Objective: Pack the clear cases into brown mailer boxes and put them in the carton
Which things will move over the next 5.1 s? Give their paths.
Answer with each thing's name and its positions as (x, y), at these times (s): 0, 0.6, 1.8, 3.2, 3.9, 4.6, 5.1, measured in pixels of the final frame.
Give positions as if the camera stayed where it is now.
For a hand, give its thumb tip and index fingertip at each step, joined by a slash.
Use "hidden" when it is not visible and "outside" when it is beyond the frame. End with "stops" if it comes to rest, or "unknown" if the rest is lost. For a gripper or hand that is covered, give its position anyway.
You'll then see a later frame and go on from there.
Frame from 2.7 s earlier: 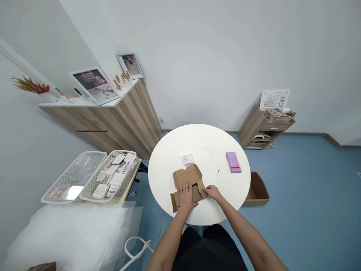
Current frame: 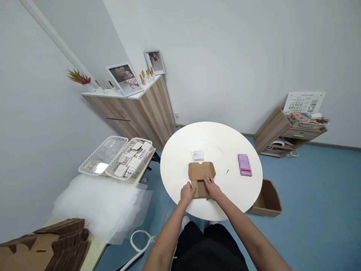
brown cardboard mailer box: (201, 181) (192, 180) (183, 172) (203, 172) (203, 172) (206, 181) (210, 187)
white wrapped case: (198, 155) (198, 155) (196, 153) (206, 184) stops
left hand: (193, 189)/(192, 188) (191, 196)/(187, 180) (184, 189)/(179, 172) (190, 172)/(185, 168) unknown
right hand: (207, 201)/(203, 177) (201, 200)/(193, 177) (196, 150)/(202, 149) (216, 163)/(216, 164) (210, 160)/(211, 162) (215, 174)/(213, 169) (221, 183)/(216, 174)

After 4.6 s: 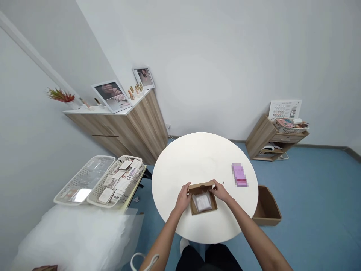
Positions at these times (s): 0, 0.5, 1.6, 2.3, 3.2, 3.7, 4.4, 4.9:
brown cardboard mailer box: (202, 198) (207, 205) (206, 200) (204, 201) (200, 188) (199, 185) stops
left hand: (189, 194)/(191, 182) (196, 214)/(194, 195) (198, 215)/(196, 199) (194, 216)/(196, 200) (189, 189)/(189, 185) (188, 183)/(189, 178) (186, 179)/(189, 178) (188, 179)/(189, 178)
right hand: (211, 189)/(208, 184) (218, 199)/(212, 190) (218, 206)/(216, 194) (218, 214)/(212, 197) (212, 186)/(208, 183) (207, 180)/(207, 177) stops

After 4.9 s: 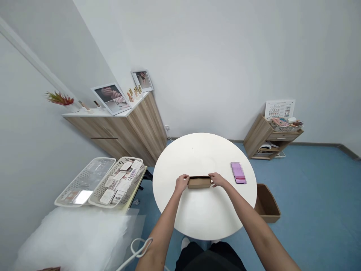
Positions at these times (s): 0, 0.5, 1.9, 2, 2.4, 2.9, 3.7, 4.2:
brown cardboard mailer box: (199, 182) (199, 183) (215, 187) (224, 189) (304, 212) (290, 203) (254, 203) (253, 203)
left hand: (188, 177)/(189, 176) (188, 178)/(189, 177) (205, 188)/(209, 183) (213, 190)/(216, 185) (286, 211)/(288, 203) (278, 209)/(270, 196) (252, 204)/(253, 199) (253, 204)/(251, 200)
right hand: (209, 179)/(206, 177) (210, 178)/(209, 177) (228, 194)/(224, 186) (236, 197)/(233, 185) (323, 224)/(317, 207) (307, 208)/(299, 198) (251, 199)/(248, 197) (247, 194)/(245, 194)

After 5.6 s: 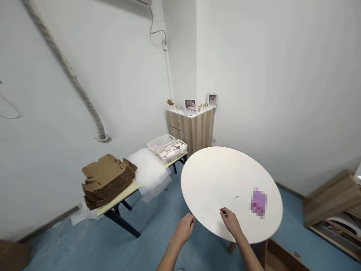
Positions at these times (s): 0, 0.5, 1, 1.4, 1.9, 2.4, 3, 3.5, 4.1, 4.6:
clear hinged plastic case: hidden hidden hidden hidden hidden (180, 133) (207, 155) (203, 156) (206, 170) (202, 169)
left hand: (190, 222)/(195, 225) (163, 193)/(166, 193) (160, 147)/(162, 149) (157, 141)/(155, 141) (156, 139)/(155, 141) (182, 137)/(180, 138) (209, 153)/(214, 155) (204, 152)/(209, 157) (201, 163)/(203, 168) (191, 161)/(192, 162)
right hand: (222, 212)/(220, 211) (194, 193)/(193, 194) (191, 168)/(191, 169) (187, 158)/(187, 160) (185, 156)/(186, 158) (188, 140)/(192, 142) (208, 157)/(213, 154) (206, 158)/(209, 155) (213, 172)/(213, 174) (210, 172)/(213, 171)

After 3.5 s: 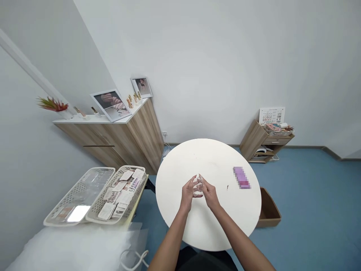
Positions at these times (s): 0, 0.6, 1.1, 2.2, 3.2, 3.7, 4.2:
clear hinged plastic case: (197, 186) (195, 189) (189, 190) (189, 190) (189, 190) (194, 188) (198, 189)
press-on nail card: hidden hidden hidden hidden (204, 186) (199, 188) (196, 181)
left hand: (193, 179)/(197, 176) (184, 184)/(187, 185) (170, 192)/(172, 190) (125, 224)/(118, 215) (188, 199)/(186, 186) (188, 196)/(185, 186) (190, 188)/(190, 186)
right hand: (201, 185)/(198, 175) (203, 185)/(203, 185) (198, 185)/(197, 180) unknown

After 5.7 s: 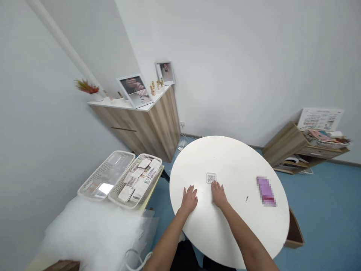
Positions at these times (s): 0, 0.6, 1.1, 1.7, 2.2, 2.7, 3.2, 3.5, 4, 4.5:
translucent wrapping sheet: hidden hidden (120, 257) (120, 254) (168, 208) (206, 193) (198, 190) (199, 193) stops
left hand: (195, 197)/(198, 190) (121, 246)/(124, 236) (121, 268)/(116, 254) (107, 260)/(105, 250) (167, 217)/(171, 217) (200, 188)/(207, 187) (187, 209)/(194, 207) (189, 218)/(193, 203) (196, 216)/(198, 204) (209, 215)/(210, 201)
right hand: (215, 196)/(212, 183) (137, 218)/(135, 214) (117, 239)/(110, 241) (122, 234)/(121, 236) (189, 200)/(185, 201) (225, 193)/(220, 193) (214, 210)/(211, 212) (209, 208)/(209, 207) (214, 184)/(211, 172) (217, 183)/(220, 173)

